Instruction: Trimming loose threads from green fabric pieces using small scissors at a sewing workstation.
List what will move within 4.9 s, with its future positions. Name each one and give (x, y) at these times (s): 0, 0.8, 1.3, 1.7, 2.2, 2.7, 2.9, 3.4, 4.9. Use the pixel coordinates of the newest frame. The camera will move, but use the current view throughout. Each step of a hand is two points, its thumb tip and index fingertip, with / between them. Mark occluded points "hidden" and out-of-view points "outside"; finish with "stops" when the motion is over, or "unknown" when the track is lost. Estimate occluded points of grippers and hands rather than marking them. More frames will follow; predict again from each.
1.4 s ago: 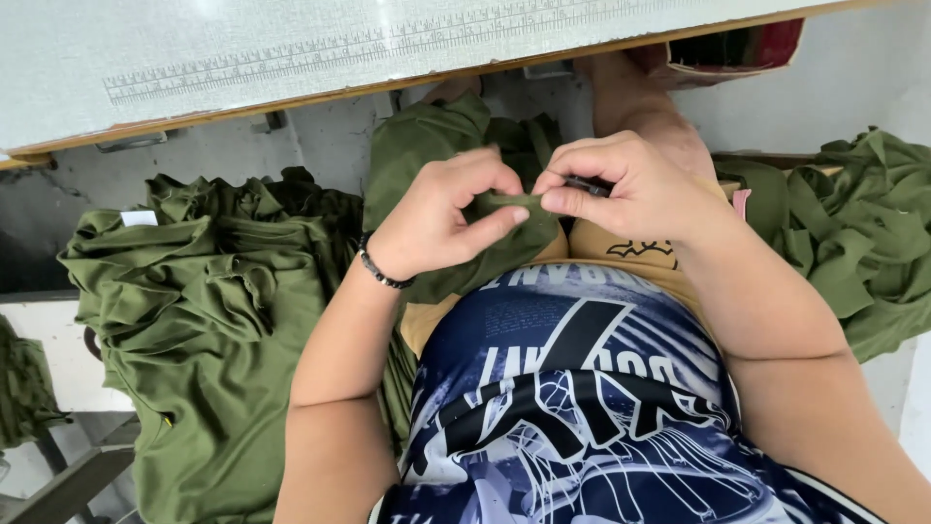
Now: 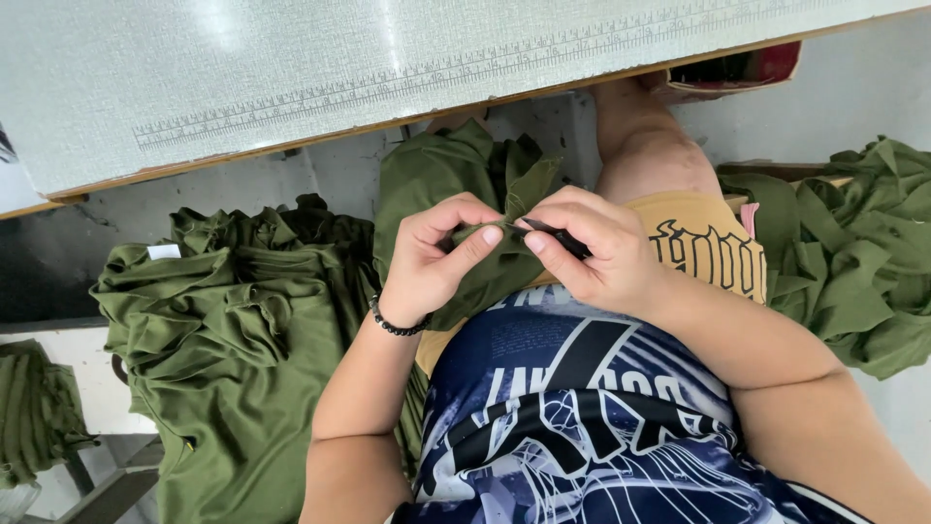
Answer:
small black thread snips: (553, 236) (584, 213) (562, 212) (546, 177) (542, 136) (528, 148) (535, 149) (581, 109) (808, 44)
left hand: (497, 229)/(503, 228) (519, 227)/(508, 228) (519, 249)/(533, 228) (473, 229)/(479, 227) (478, 237)/(476, 212) (469, 251)/(460, 236) (464, 256)/(457, 250) (479, 268)/(467, 225) (435, 263)/(425, 248)
right hand: (527, 228)/(521, 227) (549, 209)/(546, 195) (535, 233)/(555, 239) (516, 202)/(519, 210) (517, 167)/(512, 171) (511, 177)/(508, 183) (517, 179)/(513, 184) (559, 142)/(553, 150) outside/(811, 16)

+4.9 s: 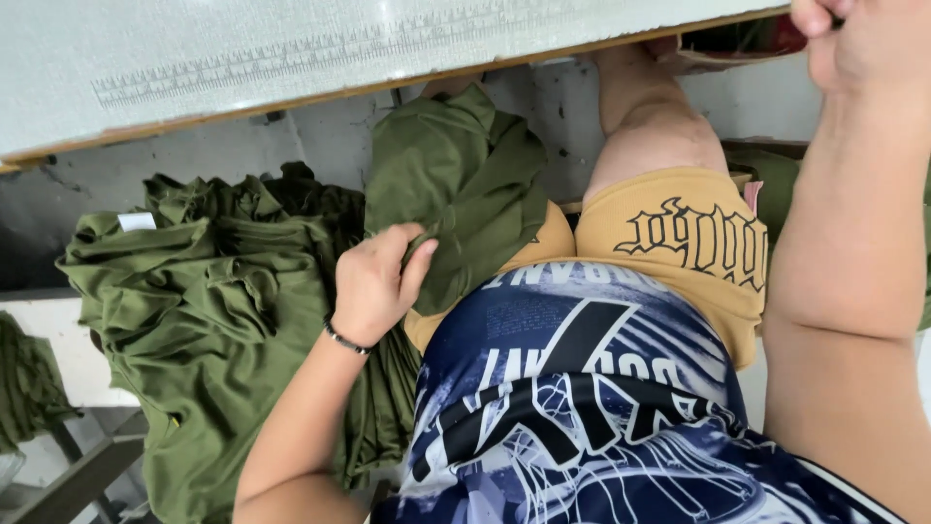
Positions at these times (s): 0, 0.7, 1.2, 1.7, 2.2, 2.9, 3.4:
small black thread snips: (835, 17) (512, 232) (512, 236) (515, 235) (514, 256) (522, 231) (534, 223)
left hand: (434, 245)/(423, 228) (461, 231)/(464, 222) (464, 236)/(466, 225) (468, 236)/(470, 226) (488, 238)/(493, 230) (498, 234)/(489, 235) (501, 238)/(494, 227)
right hand: outside (482, 233)/(476, 221) (486, 236)/(480, 227) (490, 230)/(487, 230) (487, 240)/(496, 262) (516, 222)/(508, 223) (515, 226)/(522, 233)

